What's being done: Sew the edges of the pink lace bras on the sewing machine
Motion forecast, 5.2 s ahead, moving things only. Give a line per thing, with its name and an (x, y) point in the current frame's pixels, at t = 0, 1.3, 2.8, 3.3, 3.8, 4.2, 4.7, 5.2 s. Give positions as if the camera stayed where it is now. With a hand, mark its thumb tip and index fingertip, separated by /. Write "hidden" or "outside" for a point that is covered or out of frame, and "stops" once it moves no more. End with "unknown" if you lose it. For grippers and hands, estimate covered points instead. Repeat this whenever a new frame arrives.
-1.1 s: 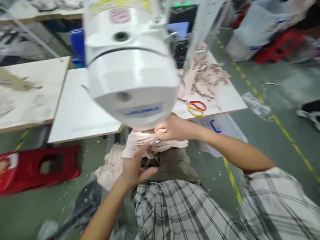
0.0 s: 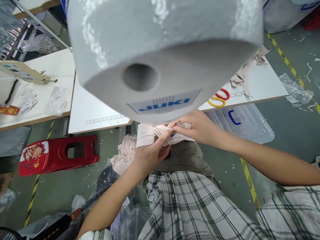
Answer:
pale pink lace bra: (159, 135) (157, 136) (161, 136) (175, 144) (182, 149) (173, 148) (173, 146) (168, 149)
left hand: (167, 144)/(170, 131) (169, 140)/(164, 127) (169, 141)/(158, 127) (199, 173)/(186, 148) (179, 150)/(174, 160) (174, 149)/(174, 156) (171, 145)/(170, 156) (168, 146)/(167, 154)

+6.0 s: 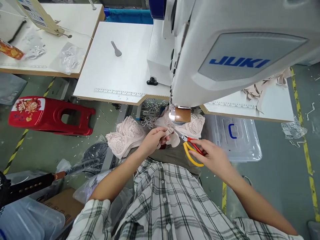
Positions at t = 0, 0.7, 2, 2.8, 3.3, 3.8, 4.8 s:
pale pink lace bra: (170, 135) (167, 135) (184, 147) (167, 122) (166, 123) (164, 124) (163, 121)
red and yellow handled scissors: (190, 147) (183, 144) (232, 96) stops
left hand: (169, 133)/(167, 139) (168, 128)/(165, 137) (171, 162)/(179, 133) (183, 134)/(182, 116) (182, 133)/(181, 115) (180, 133)/(179, 115) (184, 133)/(184, 115)
right hand: (191, 151)/(189, 143) (181, 147)/(180, 139) (196, 133)/(188, 137) (188, 96)/(188, 99) unknown

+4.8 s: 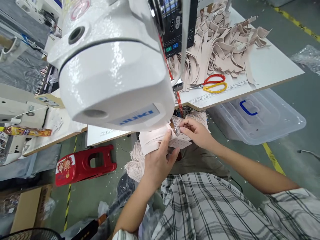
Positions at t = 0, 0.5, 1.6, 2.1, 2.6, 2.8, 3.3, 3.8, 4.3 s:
pale pink lace bra: (161, 139) (163, 137) (201, 128) (142, 161) (139, 163) stops
pale pink lace bra: hidden hidden hidden hidden (164, 172) (191, 167) (202, 157) (204, 162) (200, 165)
pale pink fabric strap: hidden hidden hidden hidden hidden hidden (186, 82) (219, 97) (192, 139)
left hand: (176, 147)/(169, 131) (178, 149)/(157, 129) (146, 143)/(148, 136) (133, 161)/(132, 160) (155, 165)/(158, 174) (179, 151)/(179, 153) (191, 147)/(190, 154) (185, 151)/(188, 145) (191, 145)/(200, 152)
right hand: (179, 128)/(179, 128) (178, 134)/(179, 130) (297, 102)/(281, 100) (202, 136)/(203, 130) unknown

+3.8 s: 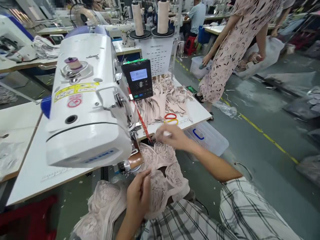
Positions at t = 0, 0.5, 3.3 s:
pale pink lace bra: (164, 187) (160, 191) (144, 176)
pale pink fabric strap: (166, 134) (153, 166) hidden
left hand: (148, 180)/(151, 173) (152, 173)/(160, 178) (130, 168)/(136, 163)
right hand: (157, 137)/(155, 139) (160, 164)/(160, 170) unknown

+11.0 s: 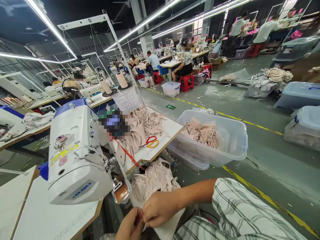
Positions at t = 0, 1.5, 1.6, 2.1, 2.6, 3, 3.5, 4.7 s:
pale pink lace bra: (162, 220) (130, 220) (130, 219) (128, 211) (128, 211) (128, 210) (129, 205) (129, 195)
left hand: (145, 215)/(142, 225) (122, 213)/(125, 213) (121, 212)/(125, 211) (122, 206)/(122, 207) (123, 203)/(125, 204) (120, 201)/(122, 211) (115, 209)/(122, 199) (114, 205)/(118, 199)
right hand: (147, 229)/(148, 226) (127, 216)/(124, 221) (126, 214)/(124, 220) (124, 198)/(127, 201) (127, 203)/(127, 208) (121, 199)/(123, 201) (121, 192)/(126, 195) (123, 184)/(122, 187)

